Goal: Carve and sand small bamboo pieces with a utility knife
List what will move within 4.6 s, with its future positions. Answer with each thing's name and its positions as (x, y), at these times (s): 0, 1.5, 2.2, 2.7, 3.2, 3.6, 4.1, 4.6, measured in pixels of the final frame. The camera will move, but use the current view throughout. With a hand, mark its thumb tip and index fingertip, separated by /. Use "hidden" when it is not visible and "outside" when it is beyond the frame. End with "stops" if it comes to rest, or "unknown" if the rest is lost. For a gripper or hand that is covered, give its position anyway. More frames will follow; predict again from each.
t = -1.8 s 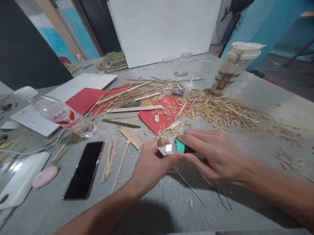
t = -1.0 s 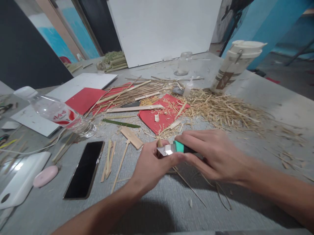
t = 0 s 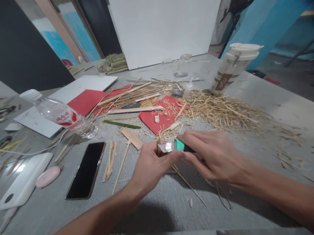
left hand: (190, 149)/(168, 163) (190, 160)/(171, 162) (181, 142)/(174, 153) (176, 140)/(169, 153) (178, 137)/(174, 152) (176, 136)/(170, 153) (176, 136)/(175, 147) (176, 139)/(173, 149)
right hand: (180, 152)/(183, 149) (179, 152)/(187, 154) (176, 150)/(170, 142) (178, 149)/(173, 140) (176, 148)/(182, 149) (177, 146)/(184, 147) stops

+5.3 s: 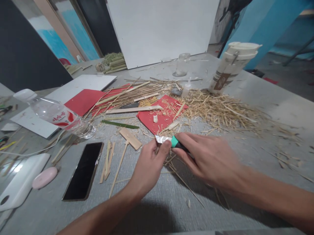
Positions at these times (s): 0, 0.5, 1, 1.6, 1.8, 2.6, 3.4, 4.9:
green and black utility knife: (176, 142) (179, 136) (177, 144) (177, 143) (177, 144) (178, 139) (184, 129) (182, 143)
left hand: (172, 138)/(169, 151) (173, 138)/(169, 151) (175, 141)/(170, 153) (170, 139)/(171, 153) (170, 141)/(167, 155) (169, 138)/(165, 156) (160, 135)/(174, 150) (180, 149)/(165, 146)
right hand: (174, 148)/(180, 147) (177, 142)/(185, 144) (175, 151)/(182, 152) (175, 149)/(180, 149) (175, 149)/(182, 150) (178, 143)/(186, 145) (179, 133)/(186, 138) (181, 149)/(182, 144)

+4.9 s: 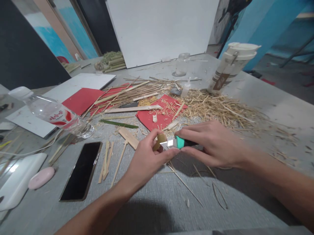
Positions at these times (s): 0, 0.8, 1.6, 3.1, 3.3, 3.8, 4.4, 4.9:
green and black utility knife: (181, 142) (179, 144) (180, 141) (179, 143) (180, 134) (178, 145) (186, 124) (185, 127)
small carved bamboo piece: (160, 142) (157, 143) (156, 142) (157, 143) (156, 144) (159, 142) (158, 139) (157, 147)
left hand: (180, 148)/(165, 146) (182, 152)/(165, 151) (181, 150)/(165, 150) (181, 147)/(165, 153) (176, 141)/(158, 153) (179, 150)/(165, 148) (170, 141)/(167, 145) (155, 135)/(167, 148)
right hand: (181, 149)/(181, 144) (179, 151)/(182, 147) (179, 148)/(184, 145) (177, 150)/(180, 146) (179, 142)/(183, 139) (177, 151)/(180, 149) (182, 129)/(191, 133) (181, 131)/(185, 132)

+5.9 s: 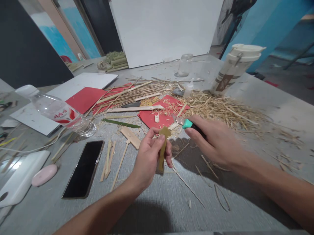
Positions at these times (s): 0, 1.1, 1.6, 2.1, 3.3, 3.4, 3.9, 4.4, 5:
green and black utility knife: (189, 125) (182, 137) (186, 129) (181, 139) (180, 147) (180, 146) (178, 144) (191, 125) (181, 145)
small carved bamboo piece: (162, 149) (163, 138) (164, 145) (162, 141) (160, 145) (159, 144) (155, 143) (155, 143) (161, 140)
left hand: (167, 134)/(162, 138) (172, 142)/(173, 132) (164, 133)/(169, 134) (177, 147)/(169, 142) (186, 152)/(162, 157) (186, 152)/(162, 156) (184, 148)/(167, 152) (177, 140)/(161, 150) (175, 147)/(167, 137)
right hand: (185, 128)/(195, 136) (178, 143)/(180, 141) (182, 134)/(188, 137) (178, 146)/(180, 142) (179, 153)/(177, 146) (179, 153)/(177, 146) (177, 150)/(179, 145) (184, 132)/(190, 132) (178, 153)/(179, 148)

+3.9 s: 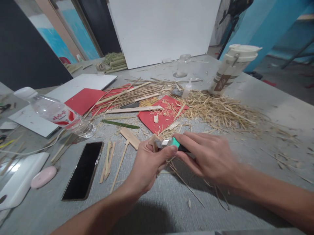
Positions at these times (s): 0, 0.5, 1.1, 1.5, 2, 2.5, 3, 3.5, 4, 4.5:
green and black utility knife: (177, 144) (190, 125) (180, 145) (179, 148) (179, 148) (179, 152) stops
small carved bamboo piece: (154, 143) (154, 143) (160, 140) (159, 142) (160, 143) (159, 146) stops
left hand: (183, 148)/(166, 152) (176, 140)/(161, 150) (174, 147)/(167, 137) (187, 159)/(169, 143) (190, 158)/(170, 143) (193, 167)/(170, 148) (192, 162)/(171, 152) (192, 161)/(171, 150) (194, 161)/(169, 150) (194, 162)/(171, 153)
right hand: (176, 150)/(178, 145) (183, 132)/(189, 132) (177, 153)/(178, 148) (178, 156)/(178, 150) (178, 156)/(176, 149) (179, 159)/(180, 154) (180, 160)/(182, 156) (179, 158)/(182, 154) (179, 159)/(180, 155) (179, 160)/(182, 157)

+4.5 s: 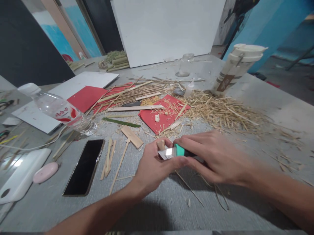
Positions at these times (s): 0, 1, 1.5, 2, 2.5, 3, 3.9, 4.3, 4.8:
green and black utility knife: (181, 151) (181, 148) (181, 147) (182, 146) (182, 143) (181, 151) stops
left hand: (195, 161)/(172, 152) (191, 156)/(169, 150) (190, 153)/(170, 148) (192, 154)/(169, 151) (190, 149)/(170, 154) (194, 155)/(180, 155) (194, 158)/(175, 150) (188, 152)/(172, 152) (188, 154)/(175, 150)
right hand: (180, 159)/(182, 156) (180, 155)/(185, 154) (180, 153)/(186, 154) (180, 154)/(187, 154) (180, 151)/(188, 152) (179, 159)/(187, 158) (179, 158)/(188, 159) (181, 154)/(186, 157) (179, 155)/(186, 157)

